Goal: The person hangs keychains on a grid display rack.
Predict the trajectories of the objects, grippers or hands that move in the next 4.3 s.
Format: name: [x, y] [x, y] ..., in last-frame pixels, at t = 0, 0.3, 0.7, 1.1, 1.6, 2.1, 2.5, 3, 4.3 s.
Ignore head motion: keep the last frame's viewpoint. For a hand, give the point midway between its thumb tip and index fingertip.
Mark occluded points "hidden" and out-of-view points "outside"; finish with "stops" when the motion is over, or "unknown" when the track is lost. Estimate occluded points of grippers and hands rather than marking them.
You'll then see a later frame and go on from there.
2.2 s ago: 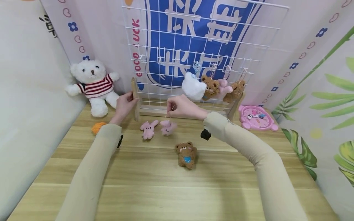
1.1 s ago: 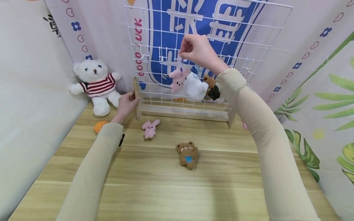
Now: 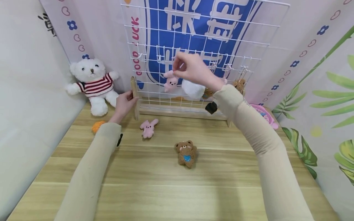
pink plush bunny keychain: [148, 129] [148, 129] [148, 129] [148, 129] [148, 133] [148, 133] [148, 134] [148, 135] [154, 105]
right hand: [169, 72] [157, 98] [148, 113] [144, 118] [143, 123] [142, 122] [143, 124] [145, 118] [150, 83]

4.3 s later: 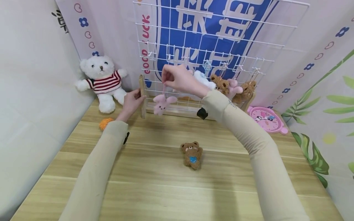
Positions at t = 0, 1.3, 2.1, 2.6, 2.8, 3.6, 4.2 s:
pink plush bunny keychain: [162, 104] [168, 83] stops
brown plush bear keychain: [192, 155] [192, 155] [192, 155] [192, 155] [192, 155] [192, 155] [182, 130]
right hand: [159, 83] [164, 55] [173, 88] [182, 138] [183, 142] [181, 138] [175, 120]

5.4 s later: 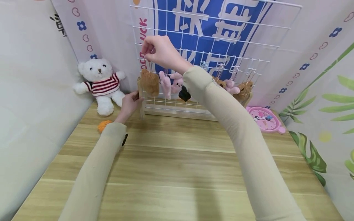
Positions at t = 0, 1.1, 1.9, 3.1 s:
left hand: [138, 94] [138, 93] [138, 93] [123, 96]
right hand: [140, 54] [142, 53] [182, 99] [260, 110]

